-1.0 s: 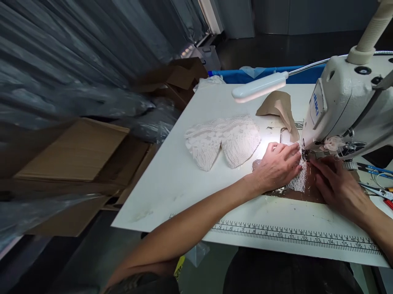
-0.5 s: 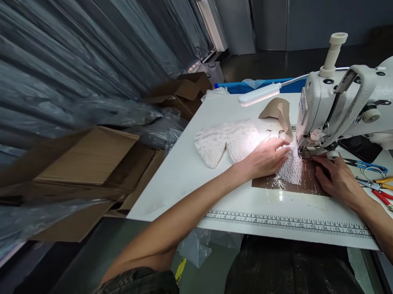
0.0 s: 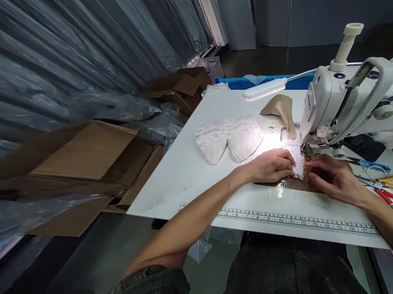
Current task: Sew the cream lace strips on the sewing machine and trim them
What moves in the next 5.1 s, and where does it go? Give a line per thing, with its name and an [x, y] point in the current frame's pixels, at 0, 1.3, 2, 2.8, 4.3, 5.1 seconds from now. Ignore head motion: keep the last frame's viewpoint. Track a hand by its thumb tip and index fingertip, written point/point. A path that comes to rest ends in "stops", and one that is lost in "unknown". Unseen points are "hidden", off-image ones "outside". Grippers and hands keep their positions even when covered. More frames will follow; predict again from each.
cream lace piece: [295, 159] [293, 154] [291, 156] [292, 155] [291, 147] [293, 147]
left hand: [293, 174]/[291, 175] [299, 167]/[299, 170] [296, 171]/[293, 174] [299, 171]/[295, 173] [297, 159]/[297, 161] [297, 160]/[297, 163]
right hand: [309, 174]/[302, 166] [305, 181]/[296, 177] [317, 163]/[310, 166] [314, 168]/[302, 163] [309, 172]/[296, 165] [321, 162]/[310, 161]

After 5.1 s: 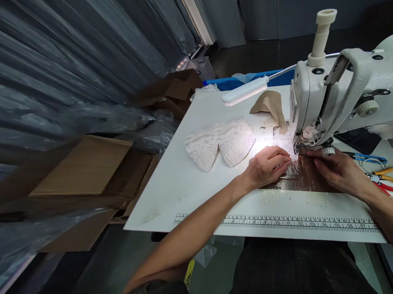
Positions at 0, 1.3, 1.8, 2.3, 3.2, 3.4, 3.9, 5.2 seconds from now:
cream lace piece: [285, 147] [284, 149] [282, 143] [280, 140] [276, 134] [276, 133] [272, 128] [280, 133]
left hand: [290, 161]/[290, 163] [290, 178]/[289, 175] [287, 176]/[290, 172] [287, 172]/[293, 163] [290, 168]/[294, 154] [290, 167]/[293, 152] [285, 143]/[288, 134] [200, 135]/[200, 135]
right hand: [315, 161]/[305, 159] [303, 170]/[293, 163] [303, 167]/[294, 160] [303, 167]/[293, 159] [312, 146]/[307, 156] [308, 152]/[306, 150] [311, 160]/[308, 155] unknown

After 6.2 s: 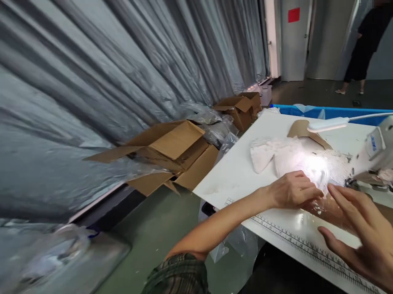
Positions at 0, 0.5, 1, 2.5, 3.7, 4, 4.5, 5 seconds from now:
cream lace piece: [313, 181] [348, 217] [349, 212] [348, 211] [317, 202] [317, 202] [321, 201] [321, 201]
left hand: [316, 195]/[317, 195] [330, 193]/[327, 190] [339, 210]/[335, 193] [333, 219]/[333, 210] [317, 192]/[315, 175] stops
right hand: [329, 230]/[334, 193] [372, 221]/[356, 215] [368, 205]/[371, 214] [356, 200]/[358, 206] [343, 202]/[331, 192] [348, 205]/[334, 192] [352, 208]/[336, 197] [360, 204]/[345, 193]

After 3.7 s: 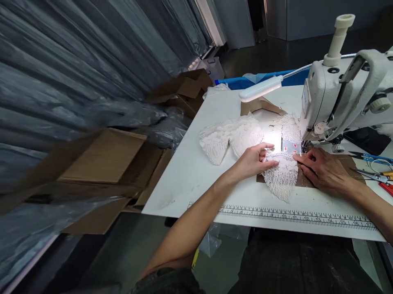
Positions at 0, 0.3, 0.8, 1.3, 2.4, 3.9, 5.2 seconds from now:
cream lace piece: [281, 172] [281, 173] [284, 170] [284, 170] [284, 171] [289, 176] [293, 169]
left hand: [278, 164]/[275, 148] [277, 163]/[276, 149] [278, 164]/[276, 148] [278, 162]/[276, 149] [279, 160]/[275, 146] [296, 170]/[293, 159] [298, 162]/[299, 152]
right hand: [301, 165]/[292, 159] [305, 166]/[293, 158] [308, 168]/[296, 162] [314, 162]/[302, 156] [309, 175]/[294, 172] [308, 175]/[295, 171] [311, 169]/[300, 164]

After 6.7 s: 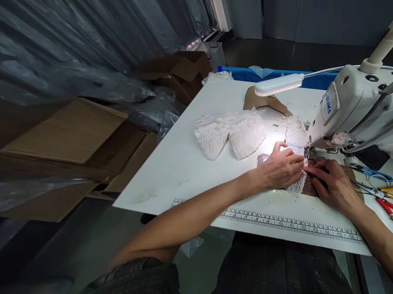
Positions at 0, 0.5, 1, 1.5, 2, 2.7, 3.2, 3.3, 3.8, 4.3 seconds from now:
cream lace piece: [296, 171] [298, 167] [296, 161] [297, 162] [301, 161] [301, 156] stops
left hand: [303, 169]/[302, 166] [304, 163]/[301, 157] [299, 145]/[297, 139] [299, 153]/[298, 151] [300, 180]/[296, 177] [308, 175]/[306, 170] [304, 173]/[303, 175] [304, 175]/[303, 176] [301, 178]/[299, 179] [301, 181]/[297, 182]
right hand: [314, 175]/[303, 169] [312, 171]/[303, 162] [314, 172]/[303, 163] [324, 177]/[312, 167] [321, 168]/[310, 166] [313, 173]/[307, 173] [314, 185]/[300, 180] [313, 186]/[301, 183] [314, 176]/[303, 165] [314, 176]/[303, 167]

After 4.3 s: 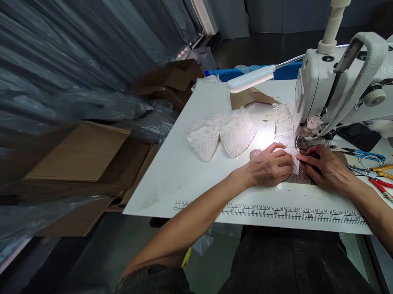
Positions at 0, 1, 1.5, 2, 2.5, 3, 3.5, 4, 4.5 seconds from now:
cream lace piece: [289, 147] [287, 140] [285, 136] [285, 137] [285, 138] [285, 137] [286, 134] [282, 131] [281, 128]
left hand: [291, 170]/[289, 173] [289, 174]/[289, 164] [289, 172]/[293, 158] [291, 170]/[292, 157] [291, 170]/[292, 156] [291, 170]/[293, 157] [289, 168]/[289, 159] [290, 166]/[290, 151] [292, 167]/[290, 148]
right hand: [305, 164]/[294, 157] [303, 160]/[294, 153] [304, 160]/[294, 150] [313, 154]/[304, 148] [311, 155]/[303, 147] [303, 162]/[292, 155] [304, 163]/[293, 155] [301, 159]/[293, 150] [312, 142]/[308, 153]

